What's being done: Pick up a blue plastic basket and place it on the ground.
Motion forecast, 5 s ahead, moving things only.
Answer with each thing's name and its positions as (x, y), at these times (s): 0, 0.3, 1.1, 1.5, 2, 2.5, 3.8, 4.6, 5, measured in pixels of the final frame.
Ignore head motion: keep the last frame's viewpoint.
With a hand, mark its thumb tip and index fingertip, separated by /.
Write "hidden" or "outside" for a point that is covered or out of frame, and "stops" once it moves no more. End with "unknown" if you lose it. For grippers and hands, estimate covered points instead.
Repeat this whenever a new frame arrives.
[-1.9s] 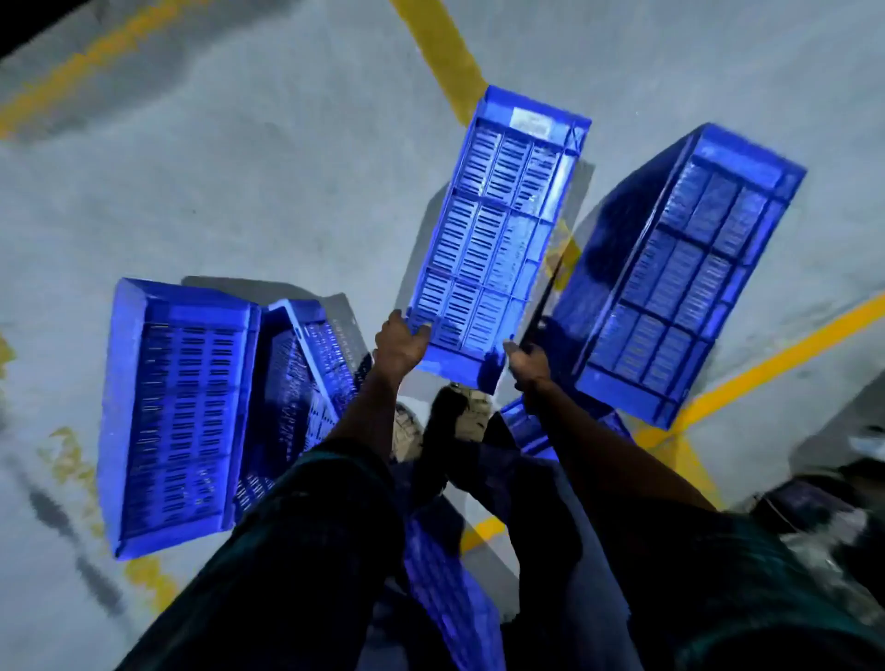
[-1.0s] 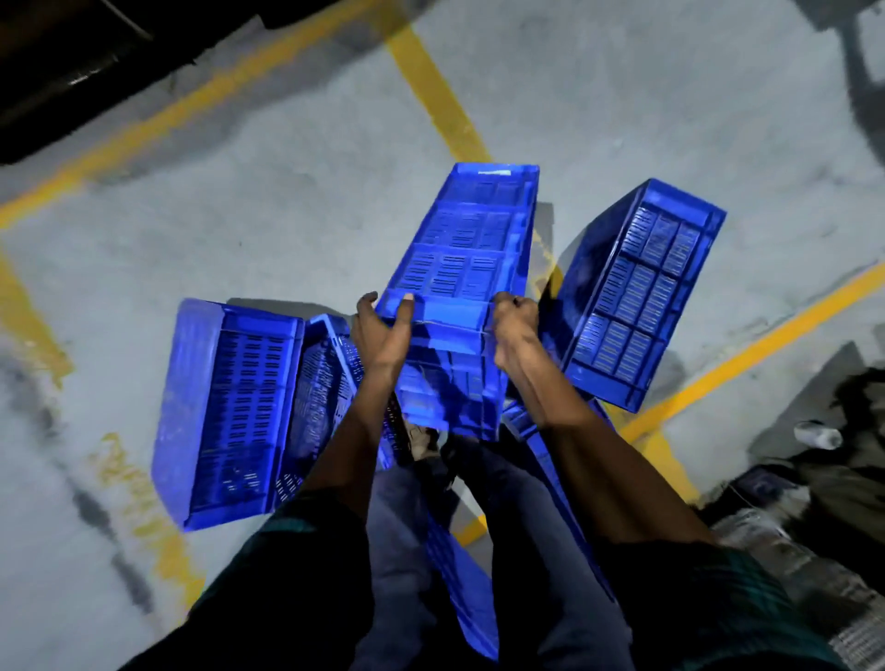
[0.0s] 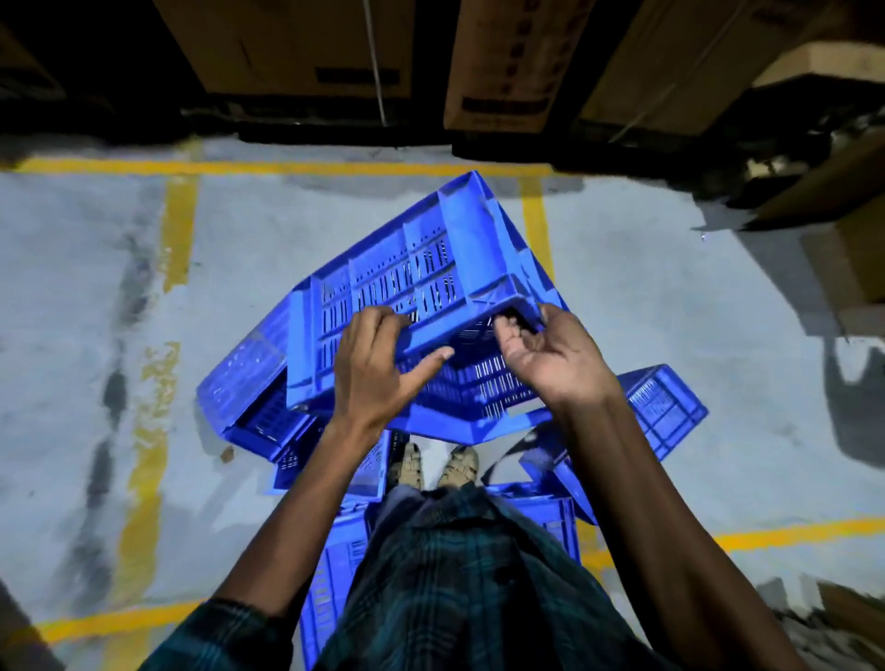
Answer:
blue slotted plastic basket: (436, 311) (434, 295) (464, 218) (484, 197) (507, 258) (513, 230) (473, 174) (460, 203) (462, 199)
left hand: (434, 339)/(401, 324) (450, 319)/(423, 305) (485, 187)/(458, 172) (503, 145)/(474, 143) (463, 163)/(418, 196) (415, 131)/(392, 179) (412, 125)/(398, 126) (419, 162)/(403, 159) (430, 158)/(414, 156)
right hand: (530, 301)/(520, 305) (553, 271)/(545, 268) (550, 378)/(550, 384) (552, 351)/(552, 352) (628, 328)/(637, 338) (649, 257)/(664, 254) (544, 137)/(545, 144) (516, 173)/(518, 179) (513, 168)/(520, 179)

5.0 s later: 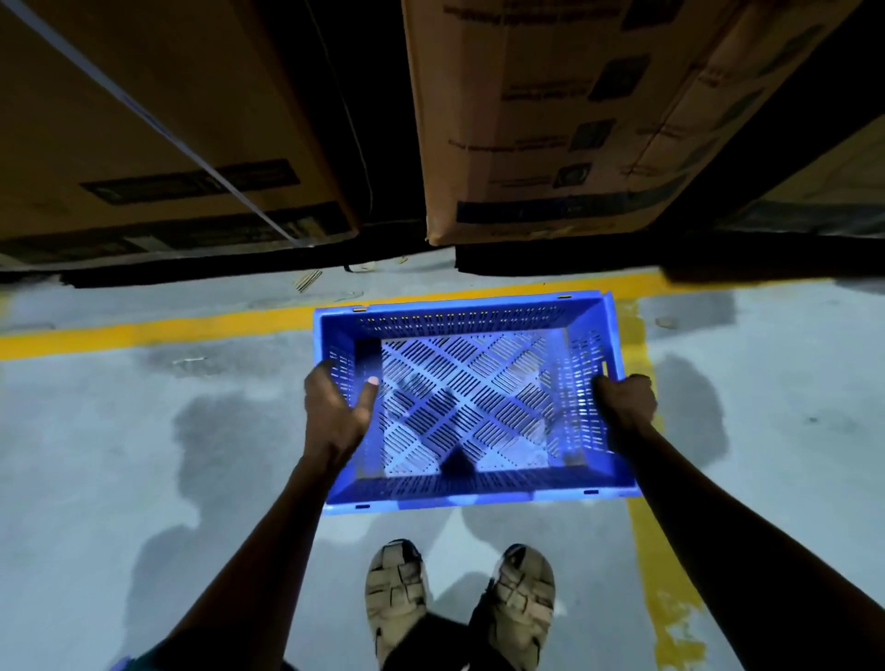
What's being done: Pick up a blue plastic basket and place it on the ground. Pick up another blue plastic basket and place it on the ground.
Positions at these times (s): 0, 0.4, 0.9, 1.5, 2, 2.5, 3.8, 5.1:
left hand: (376, 383)/(342, 368) (416, 470)/(402, 432) unknown
right hand: (596, 376)/(614, 391) (673, 546)/(718, 518) unknown

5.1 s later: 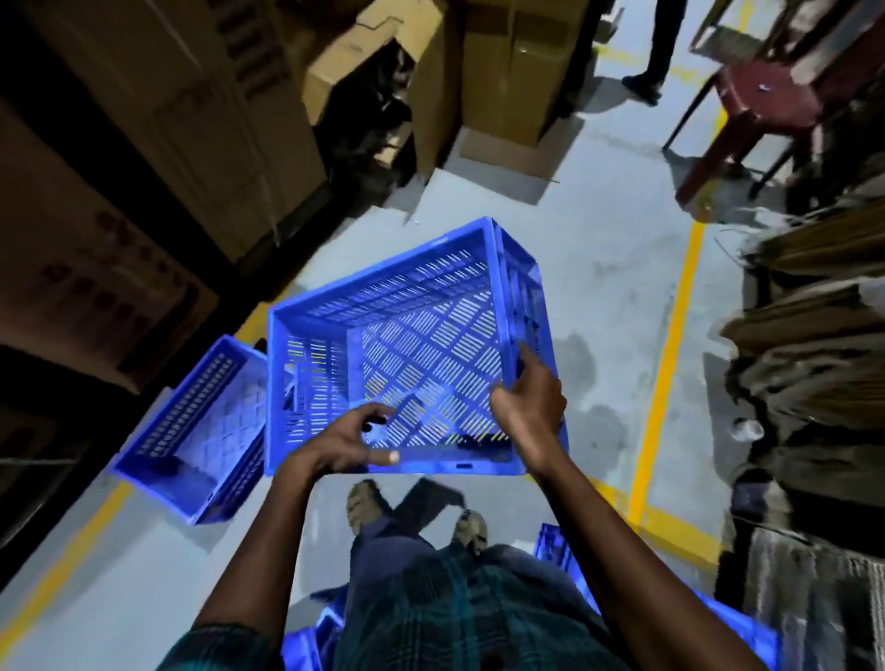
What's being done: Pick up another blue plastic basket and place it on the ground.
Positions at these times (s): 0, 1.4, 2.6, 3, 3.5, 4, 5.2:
blue slotted plastic basket: (412, 360) (143, 427) (131, 399) (167, 401) (174, 400) (173, 399) (171, 406)
left hand: (402, 463)/(393, 425) (14, 534)/outside (35, 495)/(17, 516) (93, 470)/(90, 492) (113, 468)/(114, 488) (116, 468)/(100, 485) (183, 427)/(173, 423)
right hand: (506, 391)/(510, 350) (268, 376)/(243, 353) (201, 310)/(211, 316) (229, 333)/(235, 335) (235, 338)/(233, 336) (228, 345)/(243, 336) (206, 383)/(212, 359)

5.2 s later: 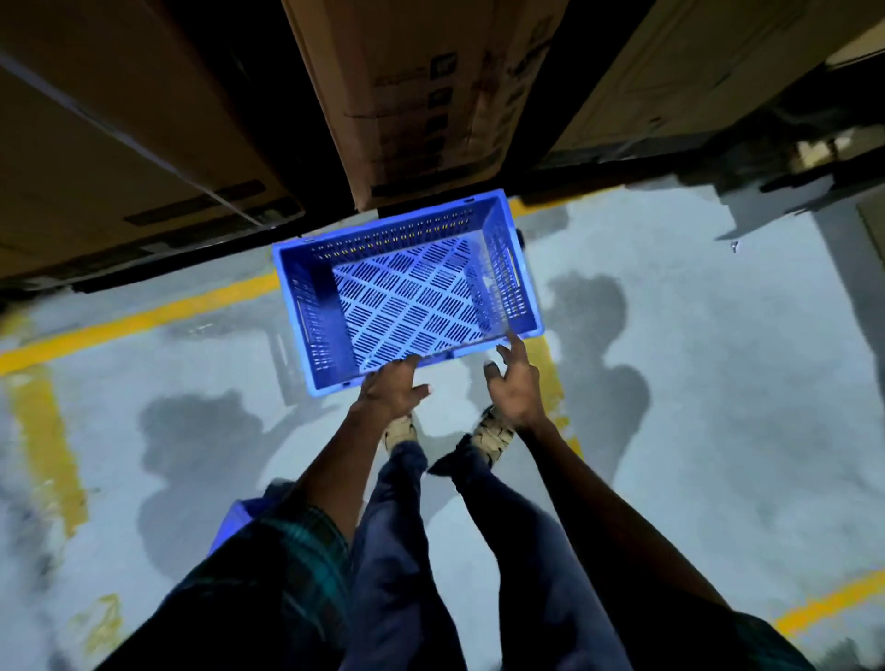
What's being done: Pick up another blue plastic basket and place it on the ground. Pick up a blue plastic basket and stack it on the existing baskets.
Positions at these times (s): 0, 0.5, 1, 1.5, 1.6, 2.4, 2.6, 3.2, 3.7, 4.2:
left hand: (431, 387)/(415, 357) (593, 527)/(578, 478) outside outside outside outside outside outside outside outside
right hand: (490, 366)/(509, 333) (678, 507)/(714, 459) outside outside outside outside outside outside outside outside

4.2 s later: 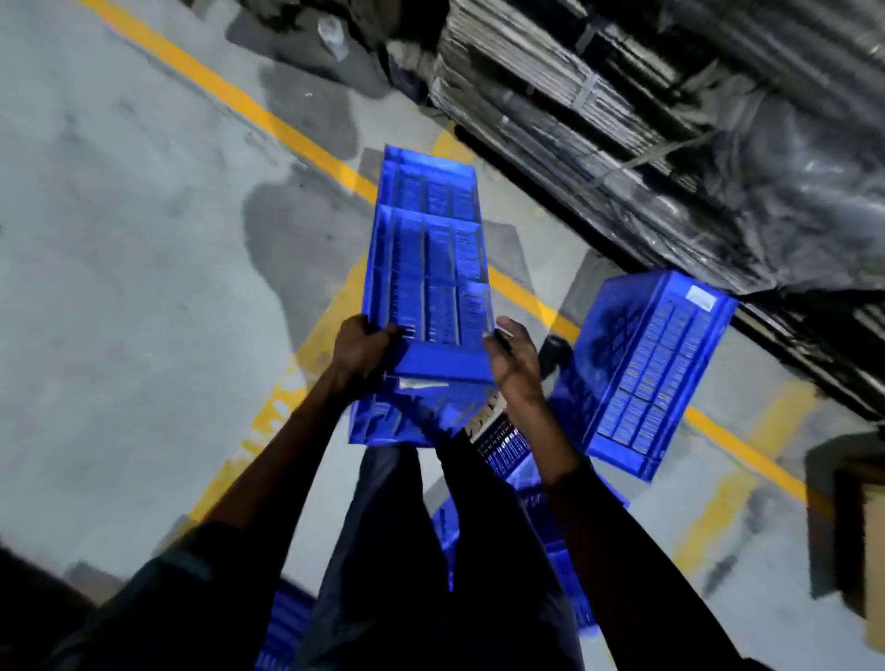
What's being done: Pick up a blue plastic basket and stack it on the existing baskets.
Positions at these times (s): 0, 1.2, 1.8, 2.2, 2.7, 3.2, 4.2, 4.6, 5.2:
blue slotted plastic basket: (426, 293) (137, 643) outside outside outside outside outside outside outside
left hand: (406, 328)/(386, 340) outside outside outside outside outside outside outside outside
right hand: (483, 336)/(493, 326) outside outside outside outside outside outside outside outside

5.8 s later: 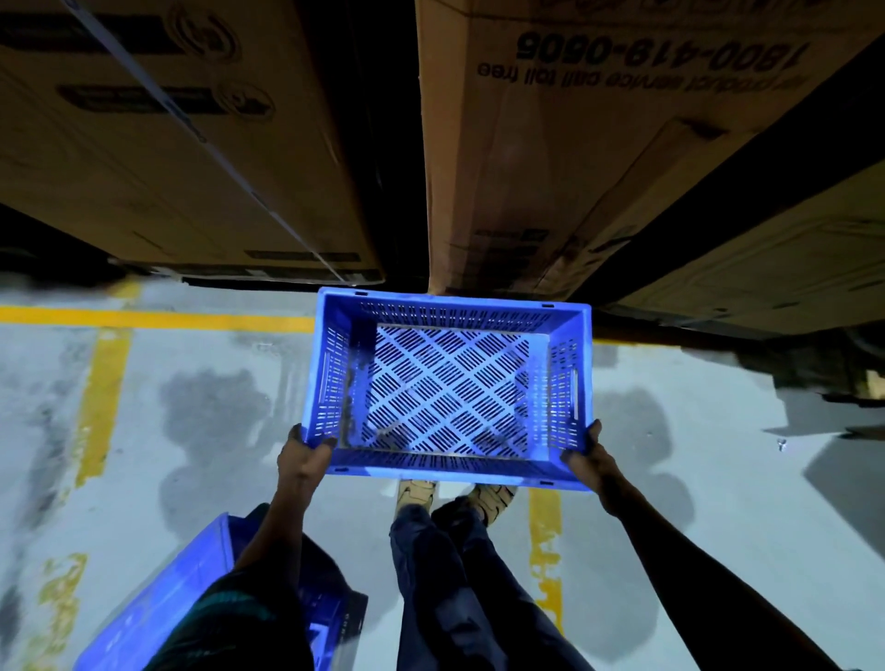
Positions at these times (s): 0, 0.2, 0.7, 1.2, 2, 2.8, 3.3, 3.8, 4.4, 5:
blue slotted plastic basket: (448, 389) (448, 386) (444, 368) stops
blue solid-bottomed plastic basket: (194, 595) (194, 595) (194, 595) (194, 595) (194, 595) (194, 595) (194, 595) (172, 669) (119, 651) outside
left hand: (332, 442)/(316, 437) (352, 455)/(301, 437) (452, 511)/(437, 488) (416, 574)/(413, 551) outside outside outside outside outside outside
right hand: (557, 452)/(595, 421) (551, 453)/(595, 417) (540, 491)/(530, 488) (524, 544)/(515, 524) outside outside outside outside outside outside

